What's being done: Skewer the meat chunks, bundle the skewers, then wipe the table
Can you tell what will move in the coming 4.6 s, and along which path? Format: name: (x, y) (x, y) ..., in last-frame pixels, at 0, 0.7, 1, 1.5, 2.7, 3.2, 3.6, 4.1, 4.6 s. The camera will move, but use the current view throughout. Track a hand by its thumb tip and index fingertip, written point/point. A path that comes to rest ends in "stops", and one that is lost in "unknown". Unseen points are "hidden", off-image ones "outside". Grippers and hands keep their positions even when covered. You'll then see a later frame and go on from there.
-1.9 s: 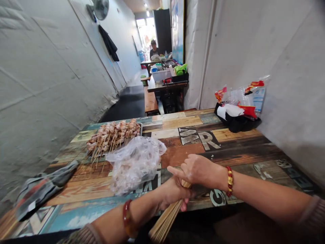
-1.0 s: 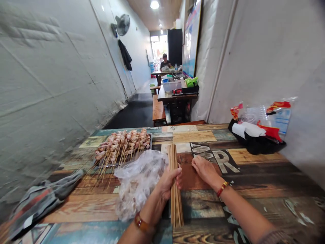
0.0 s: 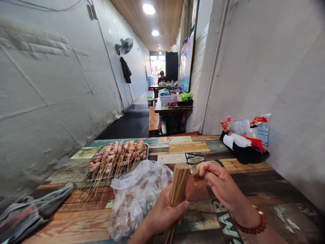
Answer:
bundle of bamboo skewers: (176, 202) (189, 213) (195, 217) (189, 208) (180, 226) (169, 222) (168, 222) (172, 229) (174, 229)
left hand: (192, 202)/(185, 204) (207, 202)/(199, 199) (207, 206)/(200, 215) (203, 203)/(195, 205) (183, 236)/(187, 232) (170, 228)/(177, 221) (169, 222)/(174, 221) (170, 229)/(175, 226) (170, 231)/(175, 229)
right hand: (199, 171)/(201, 175) (204, 192)/(195, 173) (206, 196)/(197, 177) (208, 202)/(199, 189) outside/(212, 191) outside/(206, 212) outside/(205, 214) outside/(218, 228) outside/(210, 219)

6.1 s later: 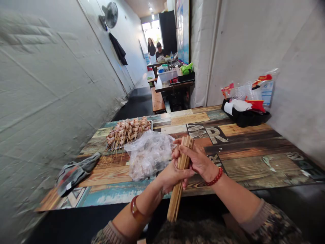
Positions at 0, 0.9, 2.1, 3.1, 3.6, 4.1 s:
bundle of bamboo skewers: (180, 178) (180, 165) (191, 142) (187, 137) (183, 138) (181, 135)
left hand: (197, 171)/(191, 168) (186, 187)/(184, 179) (175, 148)/(174, 144) (207, 129)/(201, 129) (201, 130)/(197, 131) (200, 132)/(193, 129)
right hand: (182, 146)/(178, 143) (193, 132)/(187, 130) (182, 144)/(185, 148) (181, 147)/(183, 148) (180, 152)/(181, 150) (182, 158)/(184, 158)

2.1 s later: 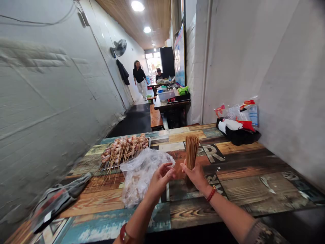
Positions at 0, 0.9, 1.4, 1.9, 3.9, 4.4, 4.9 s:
bundle of bamboo skewers: (190, 161) (182, 157) (177, 158) (174, 155) (237, 150) stops
left hand: (175, 169)/(174, 164) (205, 149)/(199, 149) (200, 150)/(195, 150) (199, 152)/(192, 148) unknown
right hand: (181, 164)/(184, 169) (181, 167)/(183, 168) (180, 172)/(181, 170) (181, 180)/(184, 179) (197, 179)/(196, 161) (193, 145)/(196, 139) (202, 170)/(201, 156)

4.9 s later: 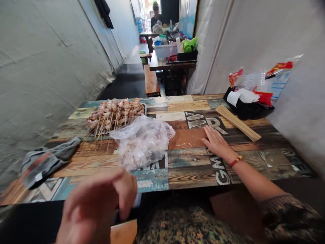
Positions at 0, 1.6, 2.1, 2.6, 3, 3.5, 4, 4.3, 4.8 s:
translucent plastic bag of meat: (144, 141) (144, 141) (144, 141) (144, 141) (144, 141) (146, 145) (150, 154) (151, 151) (151, 158)
right hand: (200, 141)/(201, 128) (177, 186)/(171, 165) (183, 198)/(173, 180) (161, 215)/(150, 197) (172, 179)/(166, 171) (154, 160)/(146, 153) (173, 170)/(166, 167) (152, 140)/(151, 122) (138, 205)/(133, 205)

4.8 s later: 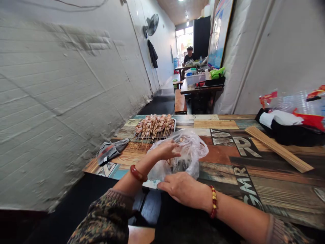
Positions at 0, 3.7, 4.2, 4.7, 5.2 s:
translucent plastic bag of meat: (180, 156) (252, 142) stops
left hand: (184, 155)/(180, 151) (220, 197)/(225, 200) unknown
right hand: (167, 190)/(164, 190) (234, 193)/(243, 172) (226, 199)/(222, 177) (209, 194)/(205, 171) (185, 140)/(186, 133)

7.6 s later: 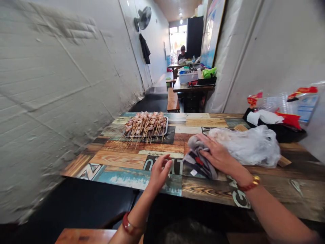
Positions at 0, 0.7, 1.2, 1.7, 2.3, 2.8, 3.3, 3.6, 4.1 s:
translucent plastic bag of meat: (246, 145) (246, 145) (246, 145) (246, 145) (231, 142) (205, 121) (264, 132) outside outside
grey cloth: (200, 158) (179, 127) (148, 177) (184, 173) (262, 181) (219, 174) (221, 175) (259, 182) (219, 167)
left hand: (171, 161)/(172, 156) (161, 164)/(164, 160) (144, 158)/(146, 157) (191, 152)/(190, 142) (248, 147)/(250, 142) (231, 116)/(226, 115) unknown
right hand: (199, 151)/(195, 137) (176, 125)/(177, 120) (147, 191)/(142, 186) (180, 179)/(177, 169) (251, 176)/(253, 163) (210, 183)/(206, 168) (210, 180)/(210, 172) (263, 181)/(257, 163) (213, 166)/(209, 157)

